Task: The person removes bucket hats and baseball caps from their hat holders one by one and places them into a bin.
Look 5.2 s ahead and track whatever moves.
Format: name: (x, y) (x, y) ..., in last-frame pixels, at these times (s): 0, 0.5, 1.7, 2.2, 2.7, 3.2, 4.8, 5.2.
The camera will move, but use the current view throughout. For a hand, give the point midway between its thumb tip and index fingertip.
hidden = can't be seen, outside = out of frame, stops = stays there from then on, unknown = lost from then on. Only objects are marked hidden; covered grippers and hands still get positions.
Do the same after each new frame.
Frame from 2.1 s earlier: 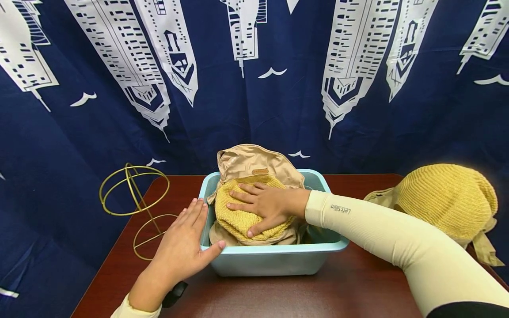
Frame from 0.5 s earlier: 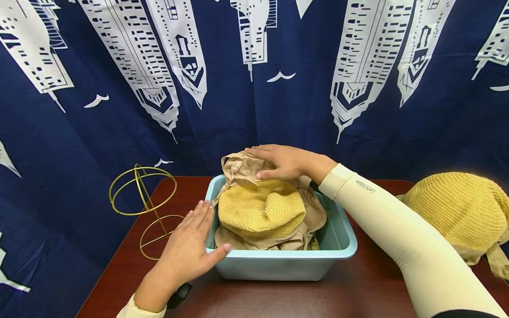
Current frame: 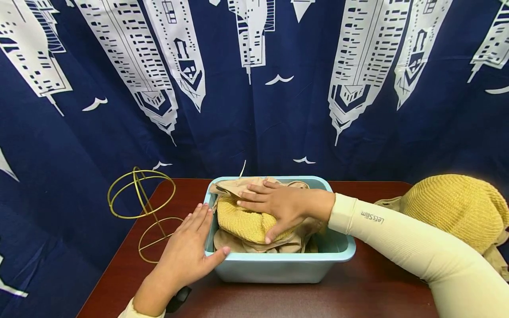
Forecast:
yellow woven bucket hat with beige brim: (258, 217) (258, 224) (272, 230) stops
yellow woven bucket hat with khaki brim: (457, 214) (457, 214) (457, 214) (457, 214) (471, 241) (473, 233) hidden (394, 162)
right hand: (255, 218) (249, 228) (370, 178) (438, 189) (440, 191) (453, 185) unknown

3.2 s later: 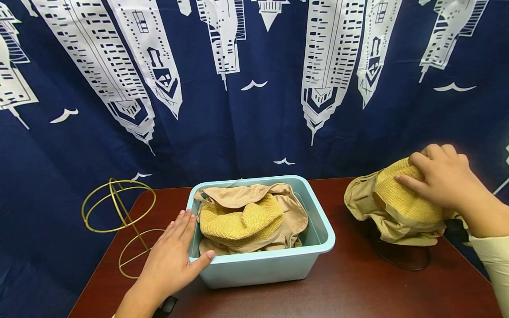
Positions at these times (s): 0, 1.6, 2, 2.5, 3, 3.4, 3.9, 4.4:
yellow woven bucket hat with khaki brim: (404, 200) hidden (335, 144) (266, 147) (254, 150) (256, 157) (264, 161) (257, 173)

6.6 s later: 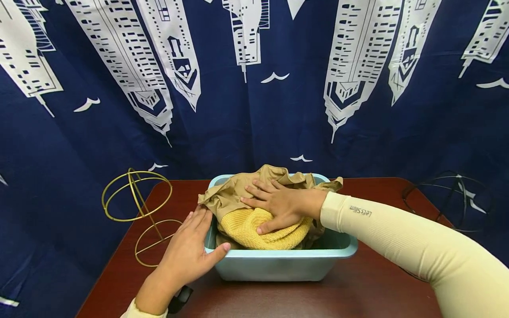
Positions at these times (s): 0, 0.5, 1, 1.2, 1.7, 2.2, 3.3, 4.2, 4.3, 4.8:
yellow woven bucket hat with khaki brim: (262, 212) (263, 217) (263, 222) (267, 216) (271, 217) (269, 216) (267, 226) (272, 224) (273, 221) (272, 214)

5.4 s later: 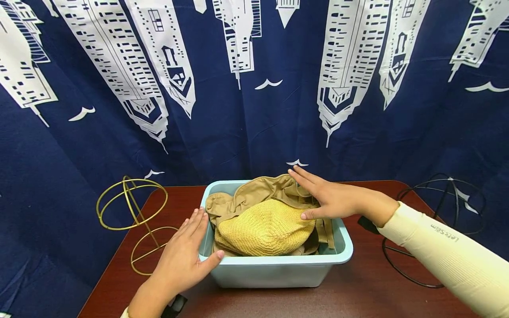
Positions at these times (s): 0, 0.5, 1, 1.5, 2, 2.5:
yellow woven bucket hat with khaki brim: (266, 217) (265, 217) (260, 214) (255, 223) (254, 229) (252, 234)
right hand: (300, 193) (292, 186) (267, 181) (238, 208) (234, 223) (237, 229)

